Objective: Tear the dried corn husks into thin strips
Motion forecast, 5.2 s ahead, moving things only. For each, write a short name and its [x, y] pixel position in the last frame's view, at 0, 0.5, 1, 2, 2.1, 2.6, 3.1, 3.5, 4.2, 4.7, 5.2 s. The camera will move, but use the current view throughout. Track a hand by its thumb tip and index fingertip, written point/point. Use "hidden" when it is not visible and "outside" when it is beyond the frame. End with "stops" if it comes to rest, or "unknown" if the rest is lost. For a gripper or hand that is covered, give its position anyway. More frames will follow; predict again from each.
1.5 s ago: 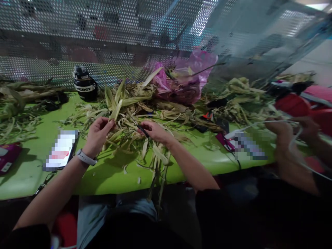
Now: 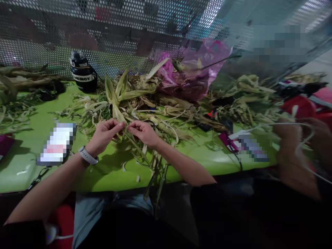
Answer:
long pale green corn husk: [125, 128] [127, 129] [128, 131] [129, 131] [129, 130] [128, 130] [139, 117] [160, 104] [176, 95] [161, 104] [162, 101]
left hand: [125, 124]/[121, 131] [125, 126]/[124, 132] [127, 131]/[125, 137] [126, 130]/[125, 134] [125, 130]/[125, 133] [130, 138]/[128, 138] [131, 142]/[130, 144] [126, 134]/[127, 134] [132, 147]/[133, 145] [131, 149]/[131, 148] [134, 146]/[131, 139]
right hand: [126, 129]/[129, 132] [128, 127]/[131, 130] [129, 129]/[130, 129] [129, 127]/[131, 129] [128, 128]/[131, 130] [128, 129]/[131, 131] [142, 114]/[144, 118] [165, 98]/[164, 103] [182, 96]/[180, 98] [168, 99]/[171, 101] [163, 101]/[167, 103]

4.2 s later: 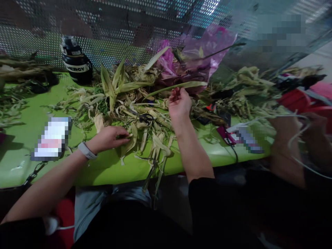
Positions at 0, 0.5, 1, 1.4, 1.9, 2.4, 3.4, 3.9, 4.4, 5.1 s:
long pale green corn husk: [175, 87] [160, 96] [161, 93] [154, 97] [156, 95] [152, 97] [127, 126] [127, 127] [127, 130] [127, 133]
left hand: [129, 141]/[130, 139] [129, 144]/[128, 142] [132, 140]/[129, 133] [129, 130]/[129, 130] [114, 116]/[121, 128] unknown
right hand: [181, 88]/[179, 90] [167, 91]/[170, 93] [162, 93]/[166, 95] [155, 96]/[159, 98] [159, 93]/[162, 95] [161, 95]/[163, 96] [130, 127]/[131, 127] [129, 126]/[130, 128] [129, 130]/[132, 130] [129, 135]/[132, 135]

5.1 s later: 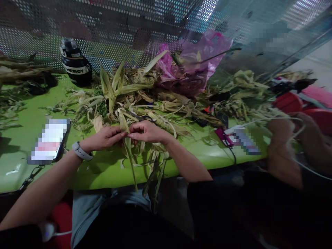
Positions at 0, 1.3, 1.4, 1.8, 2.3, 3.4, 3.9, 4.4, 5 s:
long pale green corn husk: [127, 136] [127, 136] [127, 136] [128, 136] [128, 139] [108, 120] [106, 118] [109, 120] [108, 120]
black-handled scissors: [142, 118] [142, 118] [142, 118] [142, 118] hidden [149, 117] [136, 127] [134, 128] [133, 129]
left hand: [126, 135]/[123, 141] [126, 135]/[126, 139] [126, 135]/[124, 139] [128, 138]/[125, 141] [129, 141]/[124, 145] [114, 115]/[114, 122] [113, 115]/[111, 122] [116, 118]/[112, 126] [115, 119]/[114, 125]
right hand: [129, 138]/[132, 138] [129, 135]/[132, 137] [129, 135]/[130, 136] [131, 137]/[134, 138] [126, 129]/[130, 129] [153, 123]/[154, 121] [132, 136]/[137, 129] [129, 136]/[137, 130] [126, 137]/[134, 132]

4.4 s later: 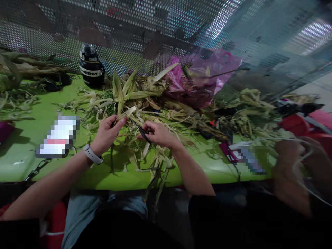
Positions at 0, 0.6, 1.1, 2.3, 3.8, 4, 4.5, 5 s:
long pale green corn husk: [119, 121] [119, 122] [119, 120] [110, 120] [112, 123] [110, 122] [119, 129] [124, 134]
black-handled scissors: [142, 131] [141, 133] [142, 132] [152, 126] [142, 155] [156, 135] [148, 126] [147, 125]
left hand: [126, 121]/[121, 127] [126, 121]/[124, 127] [126, 121]/[123, 127] [112, 106]/[111, 110] [113, 107]/[113, 112] [111, 105]/[111, 111] [125, 117]/[117, 127] [130, 122]/[123, 132]
right hand: [137, 139]/[145, 134] [134, 140]/[142, 136] [135, 139]/[144, 135] [154, 128]/[159, 128] [150, 158]/[150, 154] [156, 138]/[154, 137] [150, 124]/[148, 119] [130, 149]/[127, 148]

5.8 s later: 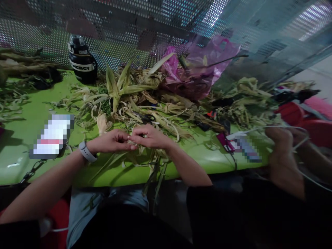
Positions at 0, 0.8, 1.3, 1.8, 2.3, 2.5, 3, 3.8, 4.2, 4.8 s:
long pale green corn husk: [123, 147] [138, 127] [124, 110] [127, 108] [127, 108] [127, 110] [138, 107] [140, 118] [141, 111] [131, 110]
left hand: [135, 149]/[128, 152] [124, 148]/[121, 148] [128, 130]/[123, 133] [131, 133]/[127, 135] [130, 133]/[132, 132] [131, 133]/[130, 134] [132, 134]/[129, 137] [134, 138]/[132, 141] [136, 140]/[129, 145] [135, 138]/[130, 139]
right hand: [131, 138]/[138, 143] [149, 108]/[150, 111] [131, 140]/[124, 136] [129, 132]/[129, 132] [131, 128]/[132, 129] [133, 125]/[134, 127] [131, 123]/[136, 129] [129, 132]/[127, 134] [129, 128]/[132, 130] [130, 131]/[133, 127]

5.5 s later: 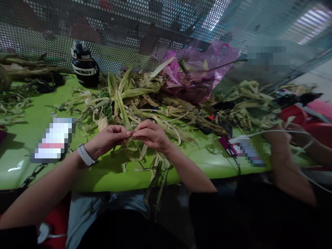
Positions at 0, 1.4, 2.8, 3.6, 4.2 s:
long pale green corn husk: [123, 113] [117, 107] [123, 108] stops
left hand: [132, 134]/[126, 138] [132, 130]/[128, 131] stops
right hand: [136, 138]/[133, 138] [137, 125]/[138, 128] [135, 130]/[136, 134] [137, 133]/[134, 132] [137, 130]/[136, 130]

